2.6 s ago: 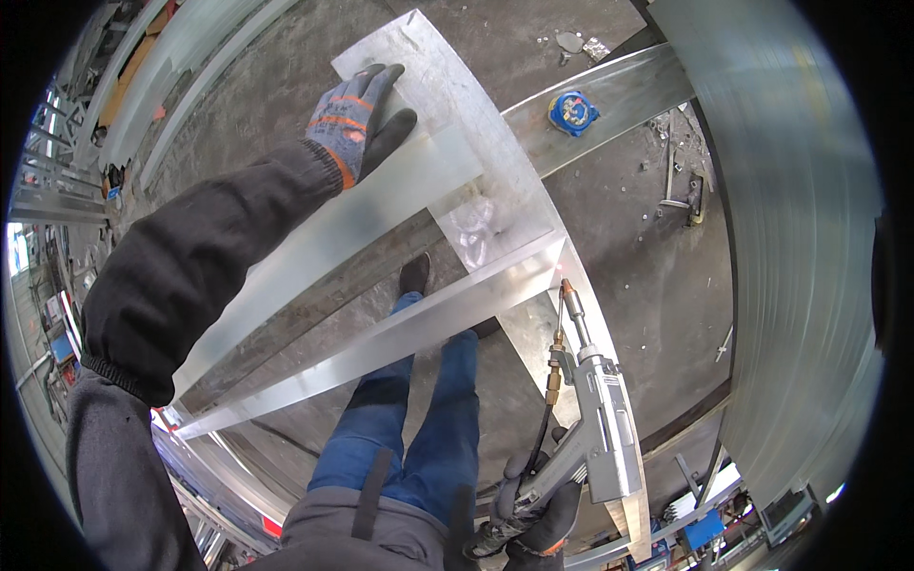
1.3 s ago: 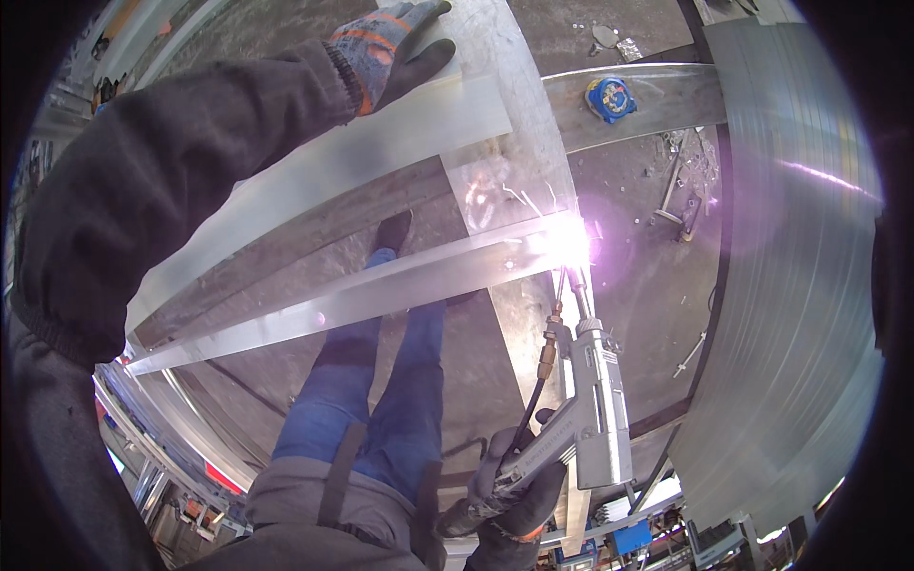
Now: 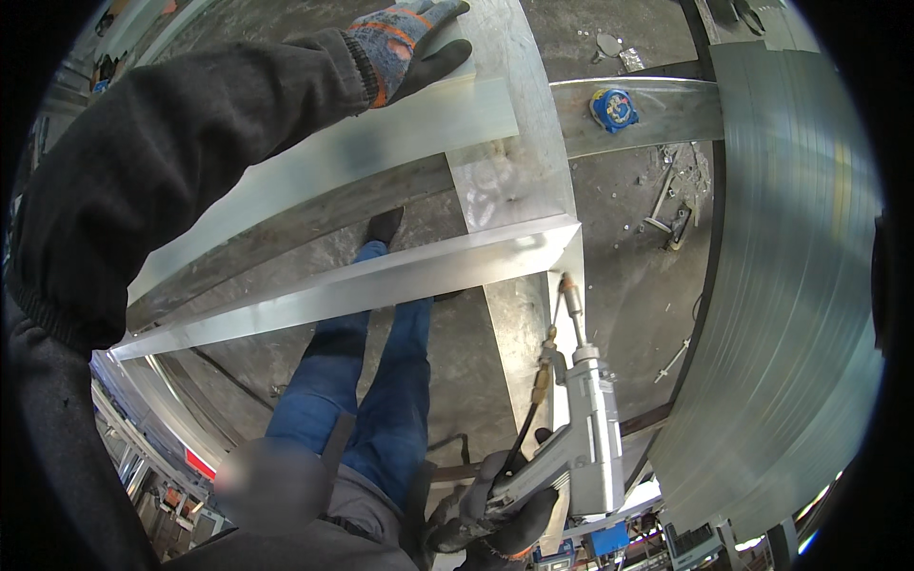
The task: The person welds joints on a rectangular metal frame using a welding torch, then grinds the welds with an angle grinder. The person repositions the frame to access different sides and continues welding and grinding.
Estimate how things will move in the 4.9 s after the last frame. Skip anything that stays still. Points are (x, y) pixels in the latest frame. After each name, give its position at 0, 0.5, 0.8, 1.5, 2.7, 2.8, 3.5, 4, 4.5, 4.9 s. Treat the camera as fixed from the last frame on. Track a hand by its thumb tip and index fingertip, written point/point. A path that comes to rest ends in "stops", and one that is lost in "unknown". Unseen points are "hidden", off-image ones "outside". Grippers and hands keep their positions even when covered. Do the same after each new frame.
silver welding torch gun: (588, 428) (617, 390) (613, 384) (608, 387) (590, 409) (590, 410) (624, 395) (621, 378) stops
right hand: (556, 486)/(519, 445) (594, 445)/(569, 395) (589, 442)/(559, 393) (575, 445)/(552, 400) (566, 467)/(528, 424) (565, 468)/(529, 423) (596, 458)/(569, 404) (598, 438)/(571, 389) (594, 437)/(561, 394) (589, 436)/(559, 392)

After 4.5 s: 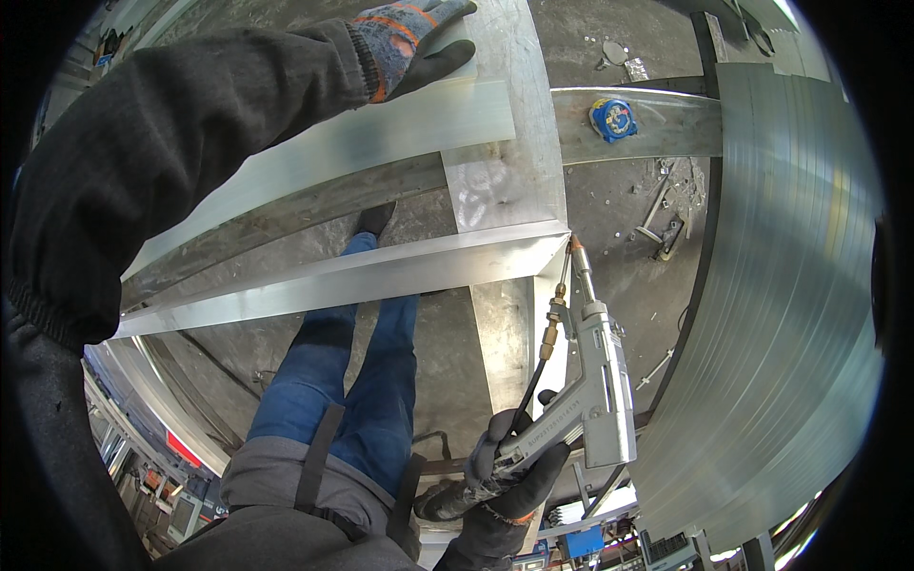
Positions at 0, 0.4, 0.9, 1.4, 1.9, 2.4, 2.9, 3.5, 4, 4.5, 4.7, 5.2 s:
silver welding torch gun: (600, 385) (597, 385) (606, 397) (603, 387) (599, 383) (590, 396) (577, 402) (534, 543) (266, 518) hidden hidden (97, 353)
left hand: (467, 52)/(462, 5) (468, 53)/(461, 6) (467, 52)/(460, 6) (462, 53)/(456, 5) (463, 52)/(462, 5) (461, 52)/(467, 9) (463, 52)/(467, 10) (473, 85)/(473, 29) (259, 354)/(249, 343) (201, 388)/(190, 383) (157, 360)/(144, 351) (141, 353)/(129, 338)
right hand: (571, 443)/(541, 398) (566, 441)/(539, 396) (577, 453)/(551, 401) (576, 448)/(546, 399) (564, 440)/(539, 396) (562, 449)/(524, 407) (545, 457)/(517, 416) outside/(482, 532) (224, 445)/(246, 396) (70, 362)/(64, 329) (67, 365)/(60, 340) (100, 382)/(118, 373)

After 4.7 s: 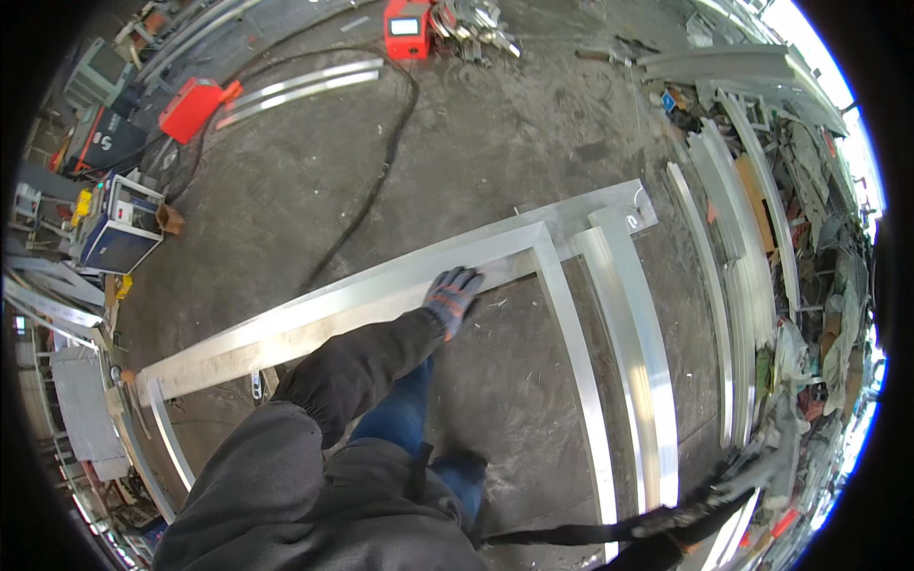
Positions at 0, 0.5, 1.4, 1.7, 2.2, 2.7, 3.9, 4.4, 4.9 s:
silver welding torch gun: (761, 461) (598, 332) (584, 319) (575, 307) (575, 311) (572, 311) (592, 303) (588, 298) (583, 300)
left hand: (468, 306)/(477, 276) (492, 291)/(510, 267) (461, 284)/(462, 258) stops
right hand: (688, 462)/(697, 458) (593, 365)/(562, 362) (578, 341)/(549, 346) (569, 333)/(528, 343) (562, 339)/(542, 333) (567, 332)/(519, 353) (582, 326)/(560, 330) (576, 318)/(557, 326) (574, 317)/(553, 328)

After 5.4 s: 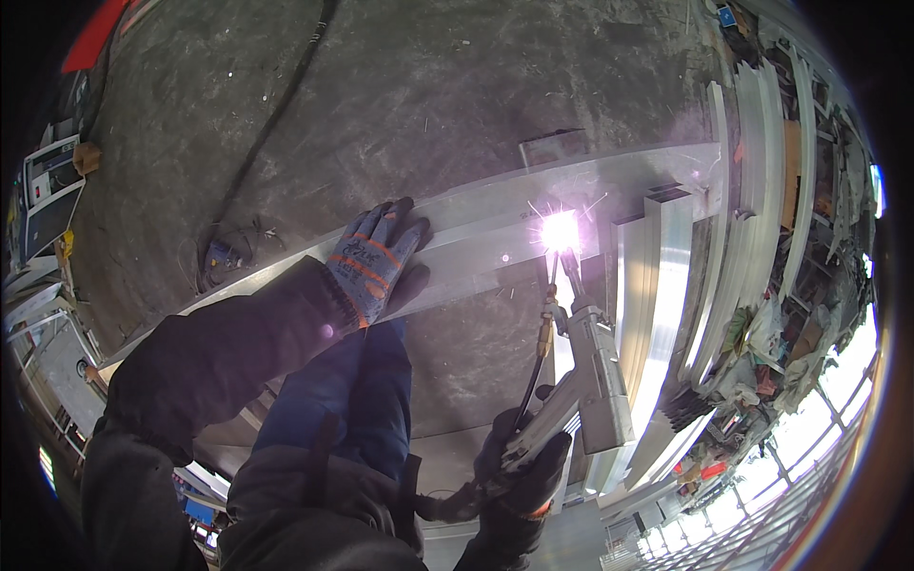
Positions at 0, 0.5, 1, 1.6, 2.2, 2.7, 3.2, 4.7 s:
silver welding torch gun: (594, 381) (618, 367) (617, 360) (620, 362) (619, 360) stops
right hand: (576, 440)/(515, 415) (593, 423)/(566, 377) (592, 412)/(565, 371) (594, 414)/(564, 374) (596, 418)/(560, 372) (593, 418)/(558, 374) (590, 421)/(556, 374) (591, 413)/(558, 367)

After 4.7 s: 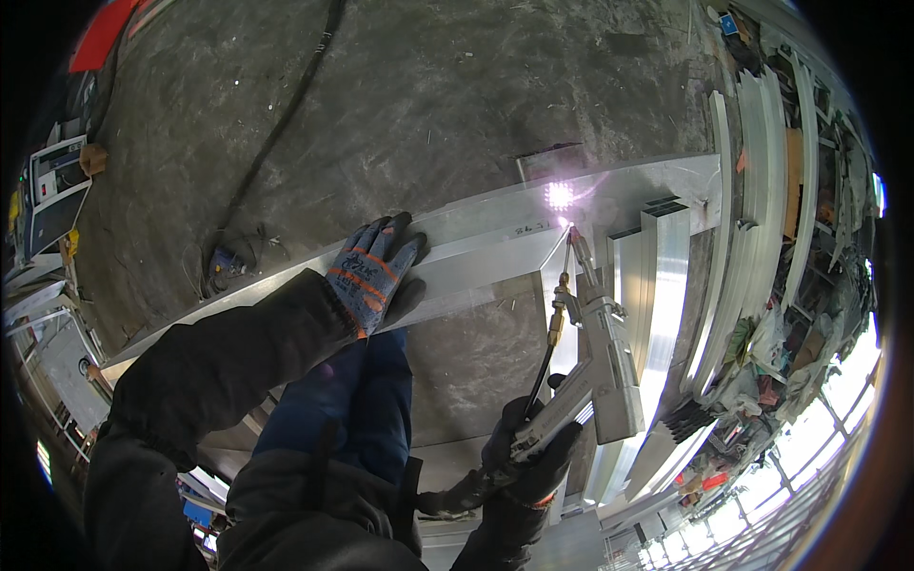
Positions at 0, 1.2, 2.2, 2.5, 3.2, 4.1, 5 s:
silver welding torch gun: (607, 370) (591, 387) (554, 430) (541, 486) hidden (171, 506) (147, 368)
left hand: (412, 287)/(418, 241) (414, 286)/(419, 242) (415, 277)/(419, 232) (304, 384)/(304, 360) (380, 497)/(380, 487) (207, 510)/(200, 493) (225, 355)/(206, 345)
right hand: (584, 425)/(553, 380) (573, 444)/(525, 407) (510, 480)/(493, 465) (499, 499)/(493, 496) (510, 372)/(512, 376) (246, 435)/(193, 399) (200, 292)/(205, 265)

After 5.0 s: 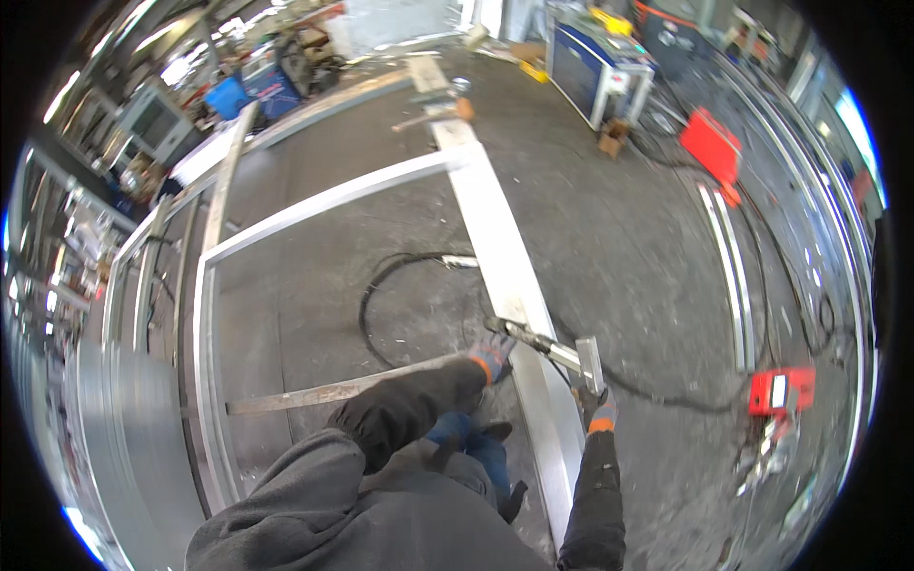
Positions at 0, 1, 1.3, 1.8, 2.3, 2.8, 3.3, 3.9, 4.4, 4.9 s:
silver welding torch gun: (574, 361) (568, 357) (558, 346) stops
green angle grinder: (441, 93) (441, 93) (441, 93) (441, 93) (441, 93) (436, 88) (441, 91) (388, 185) (398, 210) (412, 244)
left hand: (506, 365)/(511, 341) (446, 382)/(447, 371) (442, 346)/(460, 332) (436, 228)/(465, 204) (390, 207)/(391, 199) (445, 110)/(440, 100) (440, 114)/(435, 105) (376, 206)/(376, 205) (396, 231)/(404, 229) (377, 180)/(383, 183)
right hand: (580, 389)/(590, 388) (618, 390)/(619, 365) (603, 382)/(602, 362) (519, 261)/(541, 247) (504, 232)/(531, 225) (499, 200)/(517, 200) (500, 216)/(520, 214) (446, 232)/(457, 232) (405, 225)/(401, 226) (410, 257)/(412, 262)

